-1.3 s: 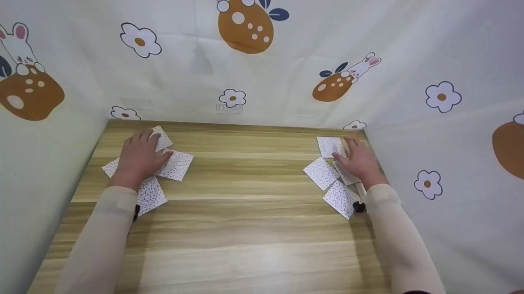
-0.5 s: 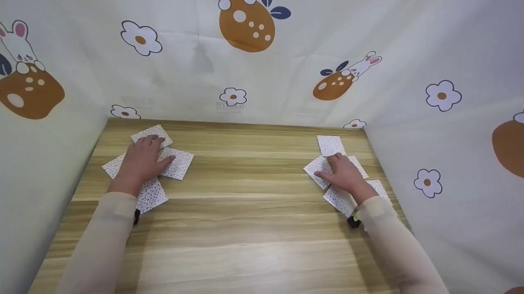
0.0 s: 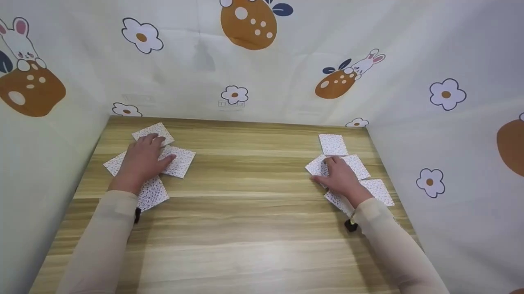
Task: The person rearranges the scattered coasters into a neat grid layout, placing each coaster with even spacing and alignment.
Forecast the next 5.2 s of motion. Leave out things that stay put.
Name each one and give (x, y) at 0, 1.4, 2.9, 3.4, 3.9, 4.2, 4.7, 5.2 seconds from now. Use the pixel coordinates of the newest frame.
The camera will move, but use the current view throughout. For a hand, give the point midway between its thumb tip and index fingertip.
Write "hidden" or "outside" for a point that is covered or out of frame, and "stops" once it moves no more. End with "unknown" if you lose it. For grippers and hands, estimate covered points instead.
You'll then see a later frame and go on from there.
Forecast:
white speckled square coaster: (323, 171) (297, 156) (246, 135) (236, 134) (232, 136) (229, 139) stops
right hand: (316, 171) (291, 162) (239, 141) (229, 138) (224, 141) (221, 144) stops

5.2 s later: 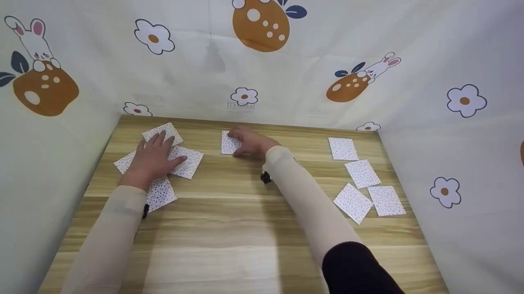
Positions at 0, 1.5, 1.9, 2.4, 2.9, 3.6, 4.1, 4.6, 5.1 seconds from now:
right hand: (227, 147) (288, 170) (315, 183) (343, 191) (350, 197) (347, 206) stops

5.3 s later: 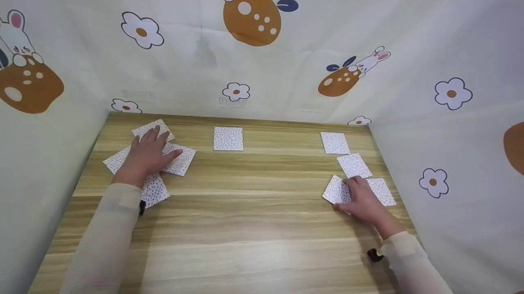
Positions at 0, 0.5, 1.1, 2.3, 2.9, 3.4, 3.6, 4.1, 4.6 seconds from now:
white speckled square coaster: (339, 193) (320, 176) (284, 147) (258, 134) (258, 137) stops
right hand: (335, 196) (315, 179) (279, 151) (252, 137) (251, 140) (251, 143) (251, 144) (250, 144) (267, 146)

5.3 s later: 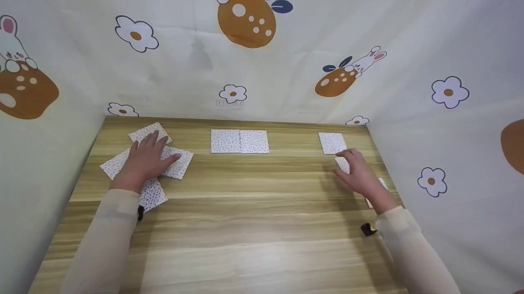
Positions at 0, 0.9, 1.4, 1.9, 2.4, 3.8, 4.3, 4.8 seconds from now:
white speckled square coaster: (377, 193) (377, 193) (377, 193) (376, 193) (376, 194) (316, 151) (297, 143) (288, 138)
right hand: (331, 165) (376, 182) (376, 187) (371, 195) (371, 198) (312, 153) (291, 145) (283, 140)

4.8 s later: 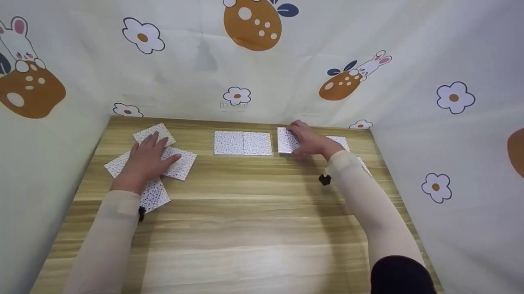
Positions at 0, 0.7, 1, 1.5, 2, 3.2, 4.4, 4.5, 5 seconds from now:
right hand: (286, 143) (282, 144) (280, 145) (280, 147) (279, 148) (343, 161) (351, 173) (351, 173) (344, 170)

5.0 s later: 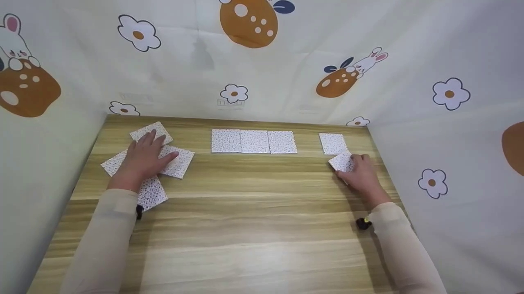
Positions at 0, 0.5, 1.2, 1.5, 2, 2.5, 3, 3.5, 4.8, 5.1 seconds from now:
white speckled square coaster: (346, 165) (319, 164) (289, 167) stops
right hand: (341, 167) (314, 168) (284, 171) (282, 170) (281, 171) (281, 171) (280, 167) (279, 156) (274, 162) unknown

